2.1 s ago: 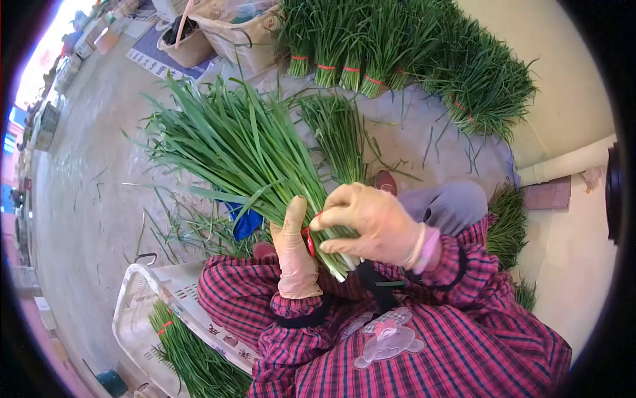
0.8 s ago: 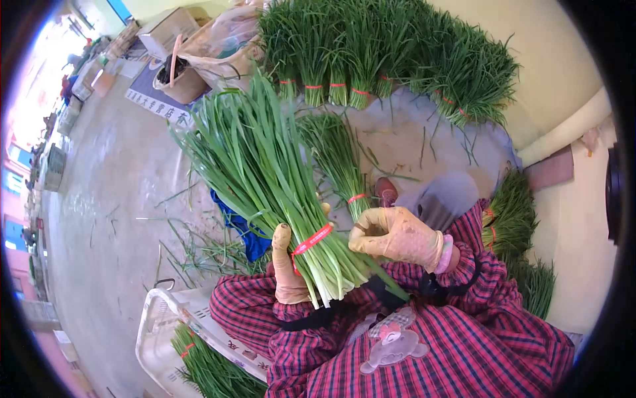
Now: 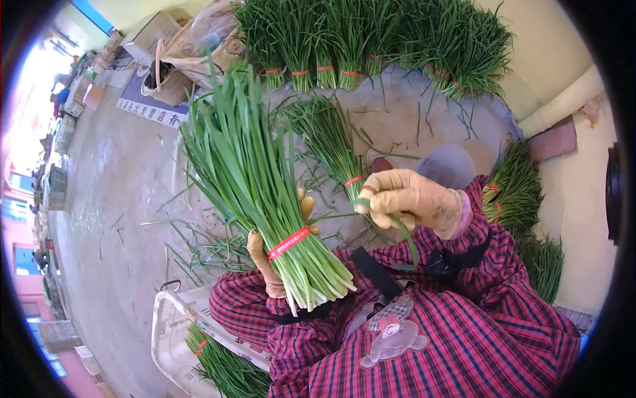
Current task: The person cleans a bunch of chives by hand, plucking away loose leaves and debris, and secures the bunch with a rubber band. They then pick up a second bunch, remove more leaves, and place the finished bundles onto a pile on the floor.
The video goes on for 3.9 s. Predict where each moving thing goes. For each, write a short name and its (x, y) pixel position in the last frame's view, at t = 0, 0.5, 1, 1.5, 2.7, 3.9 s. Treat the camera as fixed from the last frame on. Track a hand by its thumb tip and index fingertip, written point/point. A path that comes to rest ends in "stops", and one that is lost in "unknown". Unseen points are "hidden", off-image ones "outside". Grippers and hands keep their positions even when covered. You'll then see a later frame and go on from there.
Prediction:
bunch of chives with red band: (256, 184) (273, 175) (263, 175) (258, 179) (260, 169) (241, 191)
left hand: (245, 232)/(271, 193) (279, 221)/(302, 200) (293, 219)/(296, 201) (303, 215)/(296, 200) (311, 217)/(298, 199) (251, 228)/(242, 220)
right hand: (373, 202)/(363, 210) (341, 136)/(328, 127) (284, 207)/(284, 196) (307, 166)/(303, 141) (323, 59)/(310, 59) (268, 196)/(270, 168)

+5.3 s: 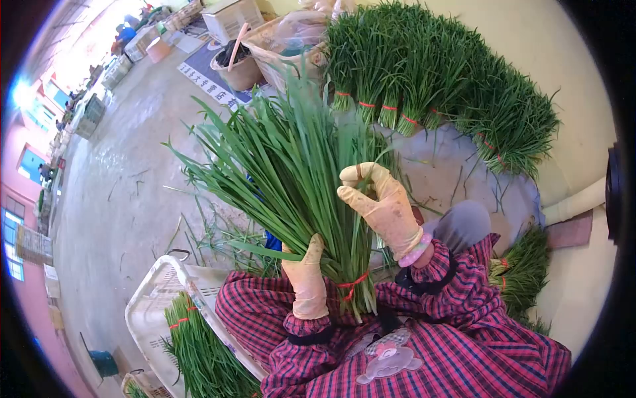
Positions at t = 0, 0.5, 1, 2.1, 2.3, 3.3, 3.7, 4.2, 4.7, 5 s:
bunch of chives with red band: (303, 194) (305, 192) (307, 194) (303, 197) (308, 201) (327, 189) (327, 190) (327, 192) (325, 213) (309, 298)
left hand: (317, 236)/(301, 225) (318, 235)/(302, 224) (318, 237)/(301, 226) (302, 236)/(288, 223) (308, 236)/(292, 223) (327, 239)/(319, 226) (326, 238)/(319, 222) (331, 237)/(323, 224) (305, 257)/(296, 228) (307, 344)/(304, 322)
right hand: (342, 191)/(347, 177) (334, 188)/(341, 193) (396, 126)/(392, 124) (374, 224)/(376, 206) (348, 256)/(366, 211) (334, 201)/(342, 180) (333, 223)/(337, 216) (330, 215)/(340, 202) (350, 228)/(350, 223) (330, 325)/(333, 325)

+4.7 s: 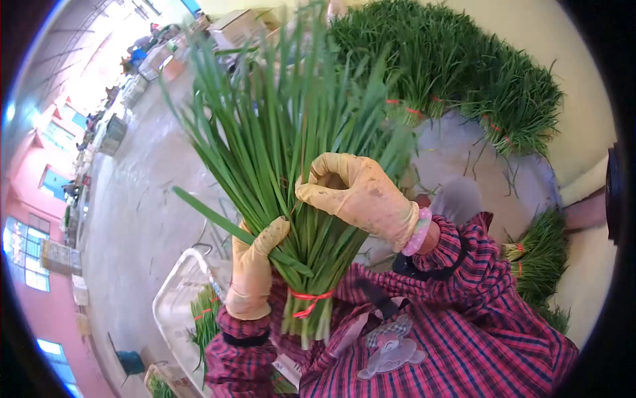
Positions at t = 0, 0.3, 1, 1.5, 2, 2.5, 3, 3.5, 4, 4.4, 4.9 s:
bunch of chives with red band: (293, 184) (295, 262) (300, 288) (296, 293) (294, 297) (293, 296) (295, 297) (292, 297) stops
left hand: (278, 218)/(273, 198) (292, 304)/(292, 286) (292, 318)/(289, 304) (283, 319)/(282, 306) (285, 319)/(283, 305) (283, 319)/(279, 306) stops
right hand: (304, 191)/(311, 190) (310, 286)/(316, 289) (306, 295)/(308, 294) (322, 236)/(324, 220) (297, 317)/(290, 308) (297, 317)/(291, 309) (297, 314)/(297, 312) (299, 314)/(297, 312) (296, 309)/(297, 305) (292, 241)/(293, 240) (307, 299)/(305, 291)

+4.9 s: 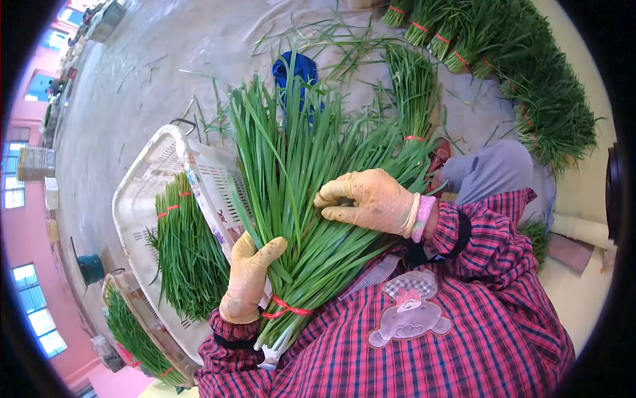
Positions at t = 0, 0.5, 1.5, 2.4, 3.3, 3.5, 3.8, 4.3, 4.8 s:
bunch of chives with red band: (303, 207) (306, 206) (307, 207) (316, 189) (316, 198) (319, 208) (319, 207) (309, 205) (309, 206)
left hand: (284, 239)/(281, 219) (281, 239)/(283, 220) (285, 239)/(281, 217) (285, 247)/(282, 224) (300, 236)/(287, 213) (298, 235)/(293, 215) (292, 242)/(288, 223) (287, 241)/(280, 221) (289, 240)/(282, 221)
right hand: (330, 216)/(326, 204) (318, 227)/(311, 217) (335, 141)/(334, 144) (384, 25)/(383, 18) (351, 254)/(323, 211) (360, 263)/(342, 231) (364, 273)/(350, 239) (328, 237)/(328, 220) (320, 242)/(323, 222)

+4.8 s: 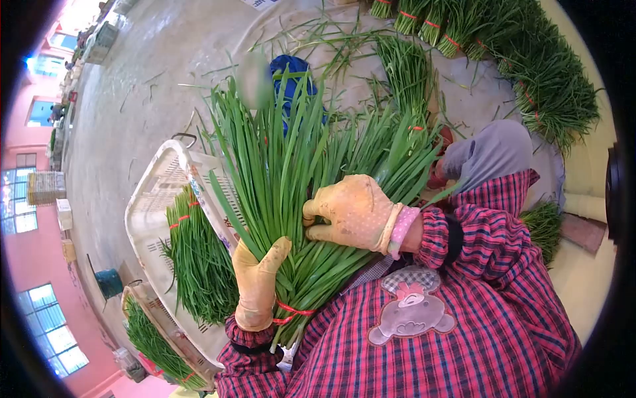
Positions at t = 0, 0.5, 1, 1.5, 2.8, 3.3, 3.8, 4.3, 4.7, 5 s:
left hand: (283, 241)/(276, 223) (282, 241)/(273, 223) (277, 237)/(268, 222) (280, 238)/(272, 218) (283, 239)/(272, 220) (280, 240)/(270, 221) (278, 235)/(270, 218) (278, 236)/(270, 221) (276, 236)/(266, 216) (273, 238)/(262, 219)
right hand: (314, 240)/(317, 221) (344, 145)/(351, 141) (323, 244)/(319, 233) (306, 228)/(312, 212) (309, 228)/(315, 217) (365, 64)/(364, 52) (328, 253)/(318, 237) (306, 224)/(312, 215) (291, 246)/(294, 230) (294, 204)/(304, 199)

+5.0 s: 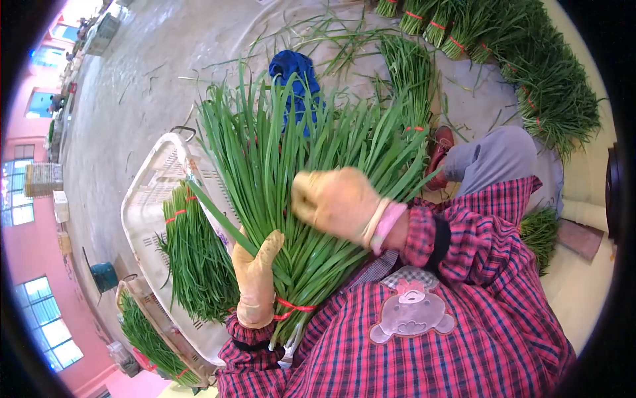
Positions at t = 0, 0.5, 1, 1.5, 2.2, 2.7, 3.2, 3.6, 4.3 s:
bunch of chives with red band: (298, 204) (294, 195) (292, 171) (298, 147) (308, 156) (304, 149) (301, 142) (305, 146) (251, 103)
left hand: (275, 235)/(264, 215) (266, 236)/(252, 219) (273, 257)/(251, 212) (277, 222)/(281, 202) (281, 205)/(269, 183) (251, 195)/(249, 175) (258, 195)/(258, 181) (275, 202)/(267, 180) (182, 133)/(192, 110)
right hand: (297, 202)/(308, 196) (359, 193)/(372, 189) (313, 179)/(303, 154) (347, 214)/(319, 170) (374, 162)/(345, 169) (419, 199)/(369, 187) (436, 80)/(450, 48) (341, 107)/(338, 102) (414, 131)/(397, 138)

